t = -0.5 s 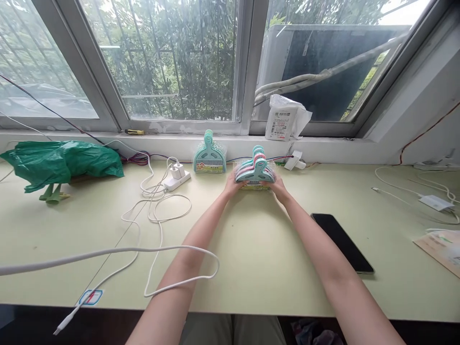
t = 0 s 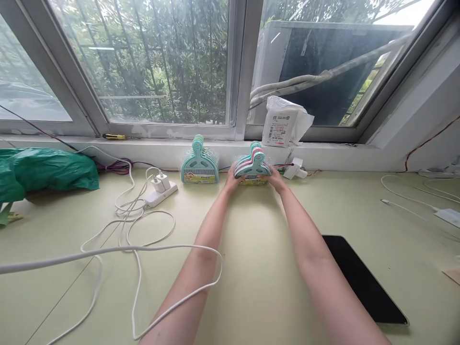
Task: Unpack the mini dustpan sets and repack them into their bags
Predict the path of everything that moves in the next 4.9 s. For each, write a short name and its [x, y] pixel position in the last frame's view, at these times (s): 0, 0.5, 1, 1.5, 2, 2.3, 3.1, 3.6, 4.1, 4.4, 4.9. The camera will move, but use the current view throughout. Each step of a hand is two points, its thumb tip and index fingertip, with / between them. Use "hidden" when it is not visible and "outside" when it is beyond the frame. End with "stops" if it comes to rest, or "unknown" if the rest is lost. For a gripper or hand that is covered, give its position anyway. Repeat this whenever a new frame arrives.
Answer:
teal mini dustpan: [198, 166] [198, 166] [198, 166] [198, 166] [198, 166] [198, 166] [224, 203] [234, 226] [231, 221] [228, 214] [238, 220]
teal mini brush with blue bristles: [198, 165] [198, 165] [198, 165] [198, 165] [198, 165] [198, 165] [224, 199] [233, 222] [229, 218] [226, 211] [235, 217]
colorful paper label strip: [198, 177] [198, 177] [198, 177] [198, 177] [198, 177] [198, 177] [224, 217] [237, 242] [234, 237] [234, 232] [247, 234]
clear plastic bag: [198, 168] [198, 168] [198, 168] [198, 168] [198, 168] [198, 168] [224, 206] [235, 231] [231, 230] [229, 224] [239, 228]
left hand: [248, 175]/[239, 162] [239, 168]/[232, 165] [234, 175]/[228, 170] [215, 207]/[216, 201] [213, 210]/[216, 204] [211, 209]/[216, 204] [208, 203]/[209, 202] [220, 233]/[220, 224] [214, 224]/[216, 212] [213, 224]/[212, 208] [219, 227]/[222, 222]
right hand: [258, 176]/[261, 164] [256, 167]/[266, 158] [266, 173]/[279, 166] [227, 193]/[229, 182] [216, 181]/[220, 177] [218, 182]/[219, 180] [242, 210]/[247, 206] [255, 227]/[256, 211] [237, 245]/[241, 251] [241, 229]/[242, 240] [249, 225]/[254, 216]

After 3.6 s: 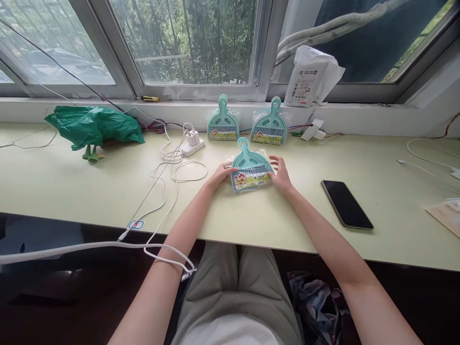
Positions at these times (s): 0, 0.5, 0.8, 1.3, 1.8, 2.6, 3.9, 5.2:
teal mini dustpan: [250, 169] [248, 164] [246, 158] [254, 163] [250, 165] [253, 162] [250, 176] [253, 191]
teal mini brush with blue bristles: [249, 166] [247, 161] [244, 156] [252, 162] [248, 164] [251, 160] [249, 175] [254, 182]
colorful paper label strip: [252, 179] [250, 174] [250, 169] [260, 170] [258, 169] [260, 167] [301, 168] [301, 168]
clear plastic bag: [250, 172] [248, 169] [247, 164] [254, 167] [235, 153] [217, 152] stops
left hand: [240, 170]/[239, 167] [235, 164]/[236, 159] [235, 163]/[234, 154] [239, 164]/[241, 164] [218, 154]/[225, 156] [237, 156]/[242, 157] [239, 160]/[244, 168] [249, 168]/[252, 176]
right hand: [267, 171]/[269, 159] [252, 179]/[254, 185] [256, 167]/[255, 178] [262, 167]/[267, 163] [261, 169]/[265, 163] [263, 165]/[267, 159] [274, 161]/[270, 161] [256, 170]/[257, 179]

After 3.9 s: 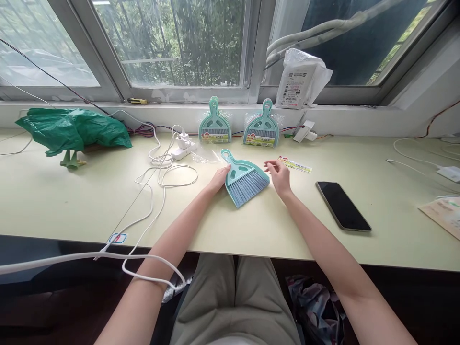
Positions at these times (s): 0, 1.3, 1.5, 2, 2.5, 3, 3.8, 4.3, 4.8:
teal mini dustpan: [244, 180] [248, 196] [248, 197] [242, 188] [238, 189] [238, 188] [238, 189] [239, 189] [236, 179]
teal mini brush with blue bristles: [244, 178] [248, 186] [250, 185] [264, 184] [275, 183] [275, 182] [277, 181] [279, 184] [271, 180]
left hand: [233, 163]/[238, 171] [243, 171]/[246, 179] [243, 172]/[247, 179] [230, 168]/[228, 177] [226, 169]/[223, 178] [220, 168]/[222, 175] [219, 169]/[222, 175] [226, 171]/[223, 178] [220, 171]/[219, 176]
right hand: [268, 164]/[265, 164] [251, 173]/[251, 183] [253, 171]/[254, 180] unknown

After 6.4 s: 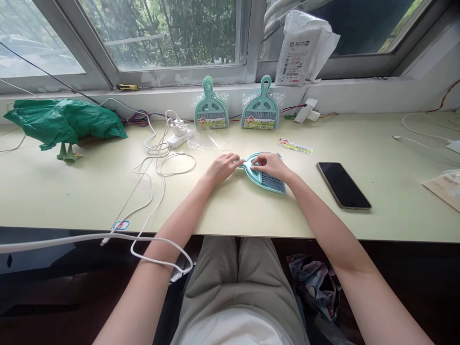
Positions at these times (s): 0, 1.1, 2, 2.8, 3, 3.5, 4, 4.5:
teal mini dustpan: [264, 173] [263, 174] [264, 172] [262, 171] [261, 172] [256, 166] [250, 161] [240, 155]
teal mini brush with blue bristles: [262, 172] [262, 173] [263, 172] [261, 171] [259, 170] [255, 164] [249, 159] [239, 153]
colorful paper label strip: [295, 147] [295, 147] [295, 147] [295, 147] [295, 147] [295, 147] [295, 147] [284, 147]
left hand: [232, 165]/[242, 163] [235, 167]/[243, 165] [235, 167]/[242, 165] [235, 165]/[241, 164] [232, 160]/[238, 159] [244, 151]/[253, 151] [234, 157]/[240, 151] [232, 151]/[230, 148]
right hand: [250, 167]/[253, 167] [250, 168]/[253, 167] [251, 168]/[253, 167] [250, 167]/[251, 167] [250, 166]/[253, 165] [252, 151]/[258, 154] [269, 145]/[267, 147] [271, 156]/[273, 152]

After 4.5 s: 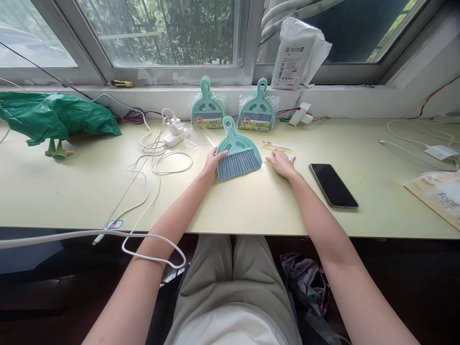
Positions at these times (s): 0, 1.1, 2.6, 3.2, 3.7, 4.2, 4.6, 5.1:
teal mini brush with blue bristles: [236, 153] [234, 153] [237, 155] [237, 153] [237, 153] [237, 150] [235, 143] [234, 144]
colorful paper label strip: [279, 148] [273, 157] [282, 137] [244, 164] [243, 164] [241, 162] [243, 153] [243, 154]
left hand: [229, 151]/[226, 148] [227, 153]/[223, 148] [229, 156]/[228, 153] [236, 156]/[231, 151] [236, 163]/[228, 151] [235, 159]/[226, 148] [235, 155]/[224, 142] [234, 155]/[223, 142]
right hand: [266, 156]/[269, 153] [267, 155]/[268, 150] [288, 133]/[288, 137] [251, 156]/[255, 159] [255, 157]/[256, 158] [259, 154]/[263, 144] [249, 150]/[248, 147] [244, 158]/[245, 153]

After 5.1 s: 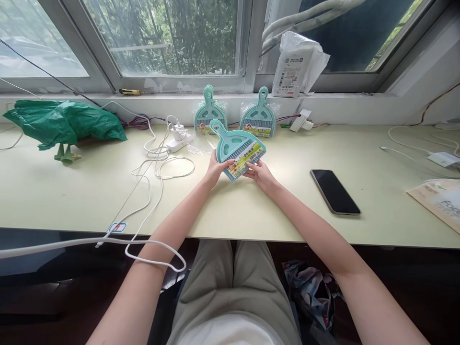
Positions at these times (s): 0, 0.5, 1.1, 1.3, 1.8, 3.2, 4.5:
teal mini dustpan: [238, 152] [240, 153] [240, 155] [239, 155] [254, 149] [250, 156] [248, 162]
teal mini brush with blue bristles: [236, 149] [238, 151] [238, 152] [237, 152] [253, 146] [248, 154] [245, 160]
colorful paper label strip: [244, 160] [245, 161] [245, 162] [246, 163] [258, 156] [256, 161] [256, 163]
clear plastic bag: [201, 146] [201, 146] [201, 146] [201, 146] [201, 146] [208, 155] [207, 143]
left hand: [236, 160]/[225, 147] [236, 162]/[227, 149] [236, 162]/[228, 150] [236, 161]/[229, 150] [228, 159]/[223, 143] [215, 167]/[221, 165] [210, 161]/[216, 147]
right hand: [246, 163]/[246, 159] [247, 159]/[248, 159] [246, 160]/[248, 159] [246, 160]/[248, 159] [258, 157]/[261, 157] [257, 160]/[258, 158] [255, 163]/[257, 160]

